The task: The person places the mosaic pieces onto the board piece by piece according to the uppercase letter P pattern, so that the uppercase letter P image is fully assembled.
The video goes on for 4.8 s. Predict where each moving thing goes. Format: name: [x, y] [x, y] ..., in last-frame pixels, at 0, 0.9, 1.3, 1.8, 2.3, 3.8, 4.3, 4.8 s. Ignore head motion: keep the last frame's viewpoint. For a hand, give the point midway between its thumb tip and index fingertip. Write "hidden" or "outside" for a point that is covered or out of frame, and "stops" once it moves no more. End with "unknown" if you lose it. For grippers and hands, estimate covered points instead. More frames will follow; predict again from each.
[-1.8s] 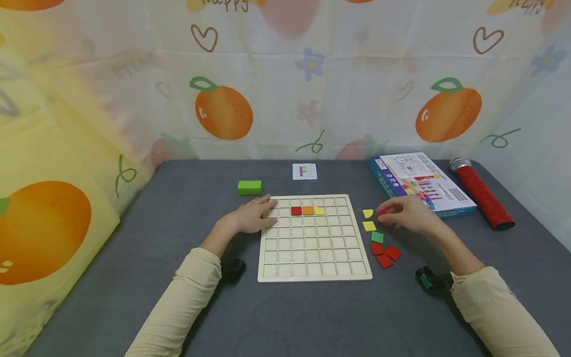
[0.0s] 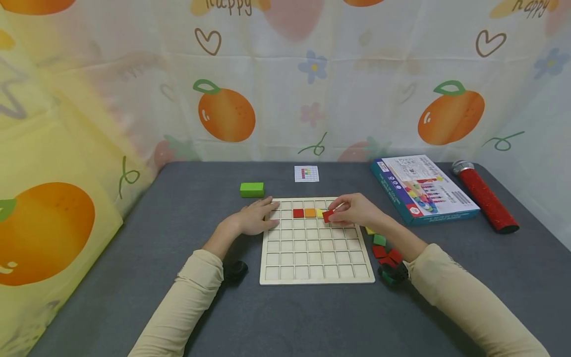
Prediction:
red square mosaic tile: [328, 216] [310, 220] [304, 222] [301, 223] stops
right hand: [323, 215] [304, 217] [298, 217] [295, 219] [295, 218] [315, 208] [340, 211] [360, 218]

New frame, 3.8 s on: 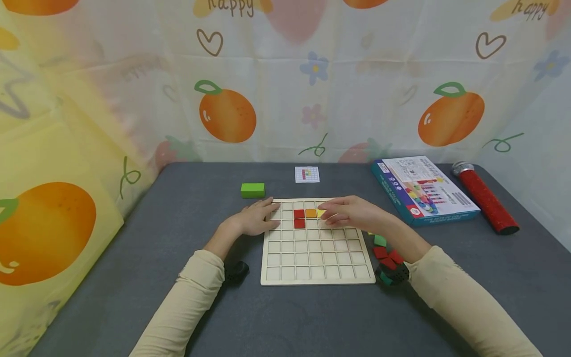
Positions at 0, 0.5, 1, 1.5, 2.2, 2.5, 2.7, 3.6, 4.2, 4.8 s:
red square mosaic tile: [396, 257] [396, 257] [396, 257] [396, 257] [396, 257] [400, 257] [401, 257] [393, 236] [372, 232] [345, 231]
right hand: [316, 209] [341, 211] [361, 219] [374, 229] [385, 248] [387, 251] [387, 252] [385, 234] [366, 230] [340, 229]

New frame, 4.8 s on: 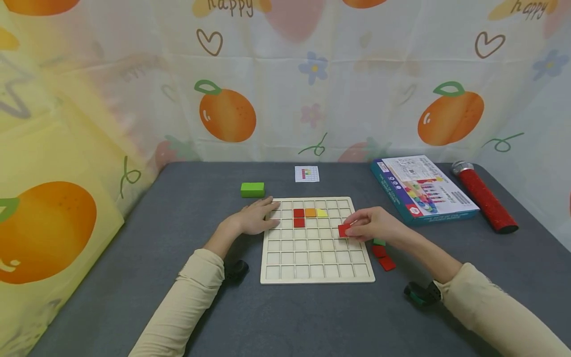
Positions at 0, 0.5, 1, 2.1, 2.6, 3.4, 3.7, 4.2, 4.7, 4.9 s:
red square mosaic tile: [344, 230] [330, 234] [318, 234] [302, 233] stops
right hand: [339, 229] [324, 232] [313, 233] [298, 230] [297, 230] [306, 215] [321, 209] [336, 215] [352, 233] [358, 238]

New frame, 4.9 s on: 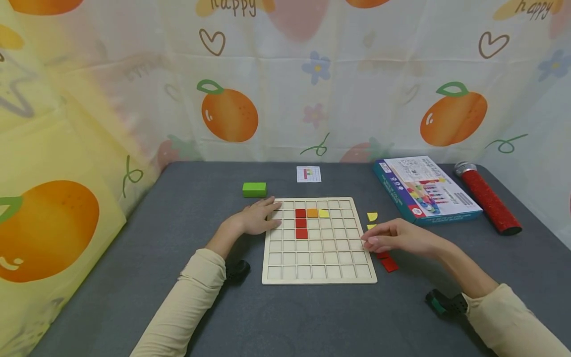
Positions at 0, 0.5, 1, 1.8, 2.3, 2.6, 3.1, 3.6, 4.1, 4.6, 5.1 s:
red square mosaic tile: [389, 265] [389, 265] [389, 265] [389, 264] [387, 264] [385, 263] [382, 246] [380, 232] [370, 235] [351, 235] [332, 240]
right hand: [360, 238] [365, 247] [369, 250] [376, 261] [372, 261] [370, 260] [372, 247] [373, 230] [364, 232] [345, 233] [327, 237]

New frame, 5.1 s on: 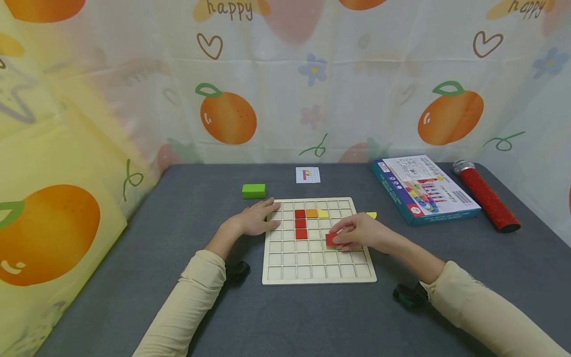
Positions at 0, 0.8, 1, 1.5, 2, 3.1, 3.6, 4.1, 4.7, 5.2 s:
red square mosaic tile: [331, 240] [310, 243] [307, 244] [303, 244] stops
right hand: [326, 237] [304, 239] [301, 240] [298, 242] [297, 242] [325, 211] [344, 205] [358, 207] [374, 214] [378, 223]

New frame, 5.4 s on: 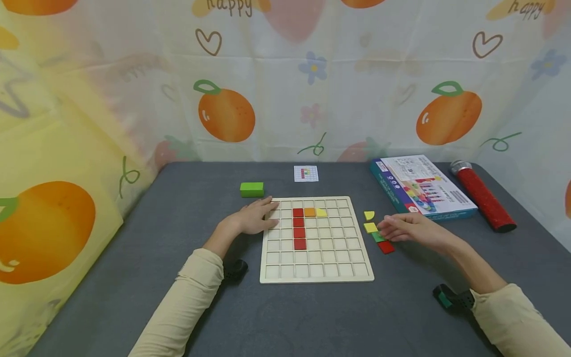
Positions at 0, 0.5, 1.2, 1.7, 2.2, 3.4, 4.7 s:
red square mosaic tile: [386, 247] [386, 247] [382, 253] [383, 253] [385, 247] [371, 240] [331, 247]
right hand: [377, 223] [378, 227] [371, 245] [369, 248] [372, 245] [365, 238] [326, 245]

